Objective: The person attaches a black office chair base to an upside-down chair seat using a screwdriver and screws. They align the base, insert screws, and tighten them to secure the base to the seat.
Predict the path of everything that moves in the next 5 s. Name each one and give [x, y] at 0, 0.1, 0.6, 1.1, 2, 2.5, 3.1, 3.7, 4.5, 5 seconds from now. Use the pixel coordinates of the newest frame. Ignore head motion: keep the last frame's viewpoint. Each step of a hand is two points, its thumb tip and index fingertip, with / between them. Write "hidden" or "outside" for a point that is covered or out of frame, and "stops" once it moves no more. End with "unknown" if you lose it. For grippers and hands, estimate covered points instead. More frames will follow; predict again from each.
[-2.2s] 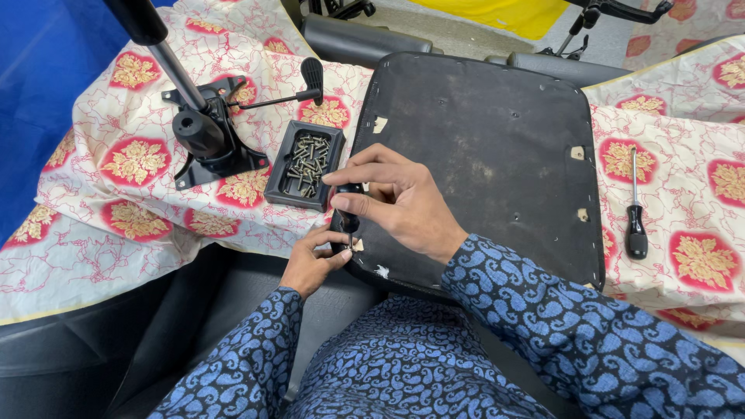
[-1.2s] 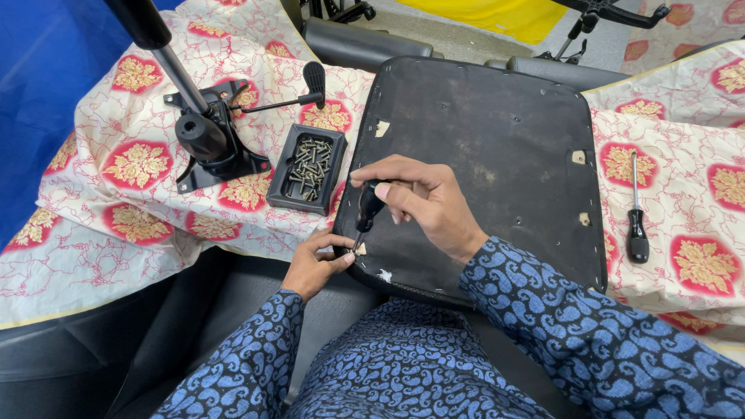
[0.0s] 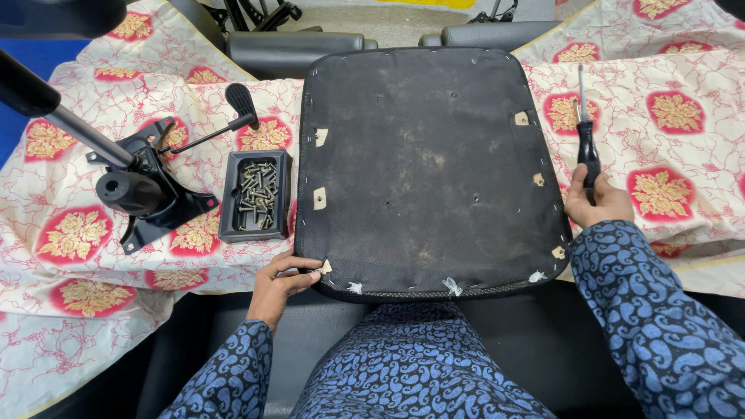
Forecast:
short black-handled screwdriver: [587, 140] [593, 145] [571, 163] [559, 159] stops
long black-handled screwdriver: [566, 173] [566, 173] [566, 173] [577, 156] [663, 132] [733, 117] [702, 231] [715, 235] [680, 156] [400, 148]
left hand: [315, 278]/[318, 266] [313, 277]/[317, 266] [313, 279]/[317, 268] [313, 278]/[317, 268] [320, 257]/[315, 246] [500, 183]/[481, 175] [551, 201]/[547, 203] [551, 201]/[546, 191] [463, 215]/[448, 187] [302, 220]/[300, 217]
right hand: [609, 177]/[593, 168] [612, 183]/[596, 175] [601, 193]/[584, 195] [598, 192]/[618, 192] [655, 185]/[638, 191] [642, 240]/[615, 237] [668, 308]/[665, 296] [676, 310]/[688, 302] [634, 219]/[650, 199] [468, 101]/[474, 73]

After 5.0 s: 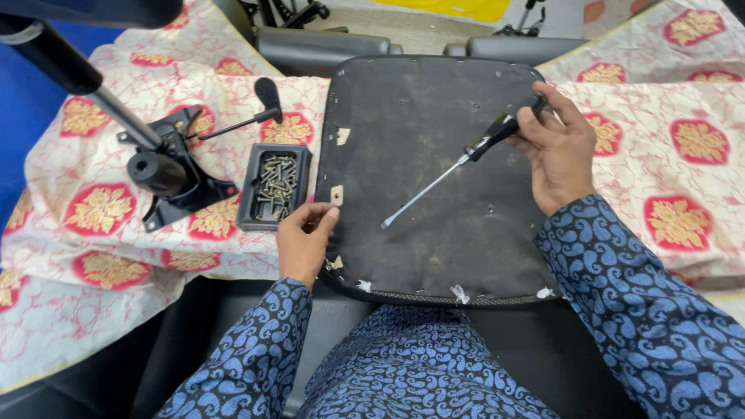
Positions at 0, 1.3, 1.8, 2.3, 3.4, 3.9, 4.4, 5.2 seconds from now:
long black-handled screwdriver: [471, 154] [326, 191] [321, 198] [324, 202] [302, 209] [314, 206] stops
left hand: [336, 212]/[334, 209] [339, 251]/[333, 241] stops
right hand: [523, 114]/[533, 87] [319, 154]/[328, 102] [313, 167]/[318, 116] [312, 176]/[315, 127] [289, 218]/[279, 173] [297, 177]/[300, 141] [298, 189]/[293, 148] [304, 181]/[284, 140]

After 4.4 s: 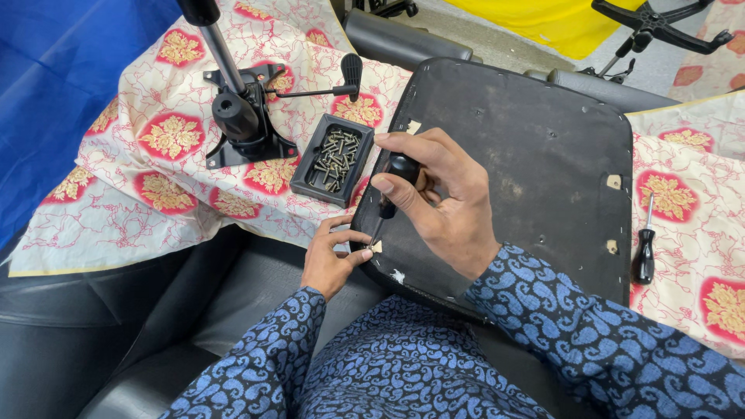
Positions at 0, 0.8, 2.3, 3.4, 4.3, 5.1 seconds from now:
long black-handled screwdriver: [387, 209] [383, 206] [375, 207] [376, 204] [363, 213] [375, 203]
right hand: [377, 185]/[382, 143] [385, 178]/[375, 134] [382, 177]/[373, 142] [381, 159]/[374, 133] [351, 191]/[352, 143] [373, 157]/[360, 132]

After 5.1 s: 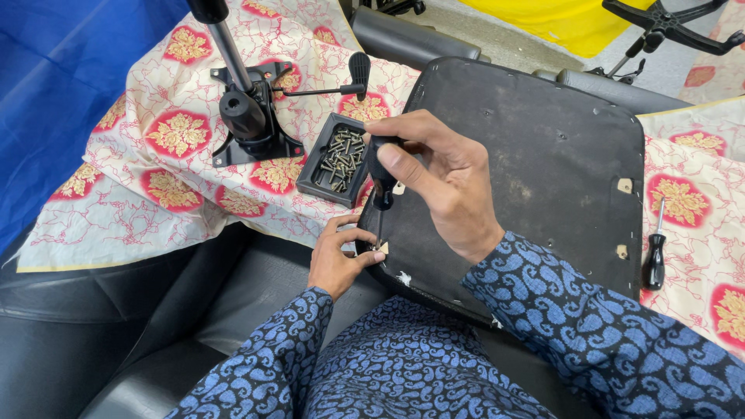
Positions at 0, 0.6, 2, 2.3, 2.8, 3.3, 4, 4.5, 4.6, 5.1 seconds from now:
long black-handled screwdriver: [383, 200] [389, 199] [394, 197] [393, 197] [395, 190] [392, 210] [384, 215] [387, 205] stops
right hand: [383, 154]/[370, 129] [381, 162]/[385, 122] [399, 160]/[398, 126] [403, 156]/[401, 123] [392, 150]/[402, 105] [377, 188]/[392, 144] [379, 202]/[377, 153] [384, 182]/[387, 143] [386, 184]/[386, 142] [381, 172]/[383, 143]

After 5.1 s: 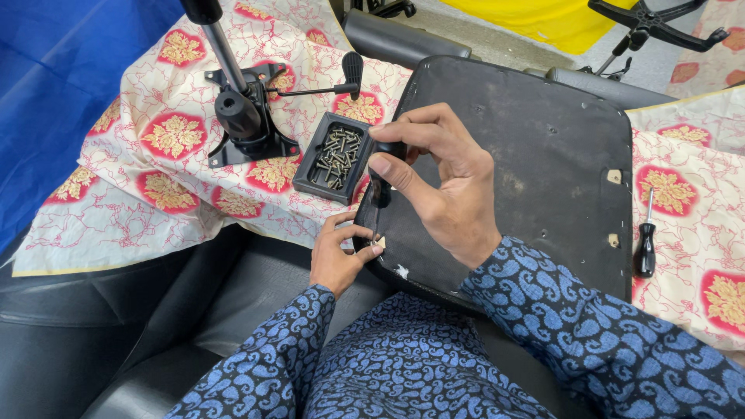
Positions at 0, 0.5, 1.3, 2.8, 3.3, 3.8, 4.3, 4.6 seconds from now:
right hand: [378, 166]/[379, 137] [383, 157]/[393, 134] [386, 162]/[380, 133] [410, 149]/[389, 134] [375, 154]/[372, 127] [372, 155]/[377, 126] [377, 141]/[381, 123] [394, 144]/[381, 129]

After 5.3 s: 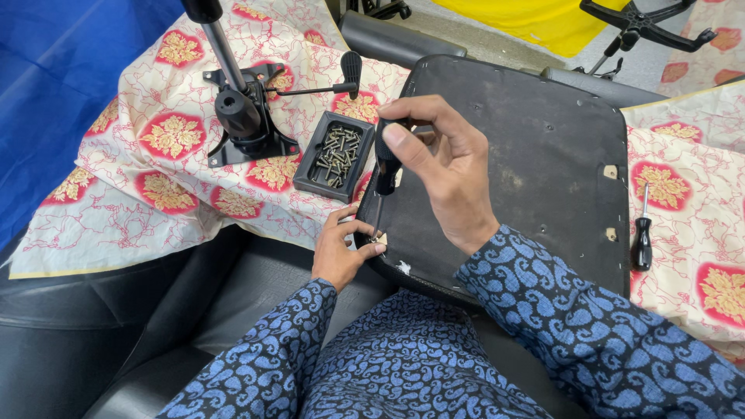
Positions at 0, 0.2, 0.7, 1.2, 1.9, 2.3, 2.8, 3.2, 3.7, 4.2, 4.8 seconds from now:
right hand: [393, 139]/[386, 119] [380, 141]/[383, 120] [376, 147]/[382, 125] [382, 141]/[388, 124] [379, 138]/[382, 115] [384, 129]/[387, 117] [390, 133]/[390, 116] [413, 133]/[396, 112] [414, 130]/[399, 108] [400, 135]/[393, 111] [408, 134]/[393, 119]

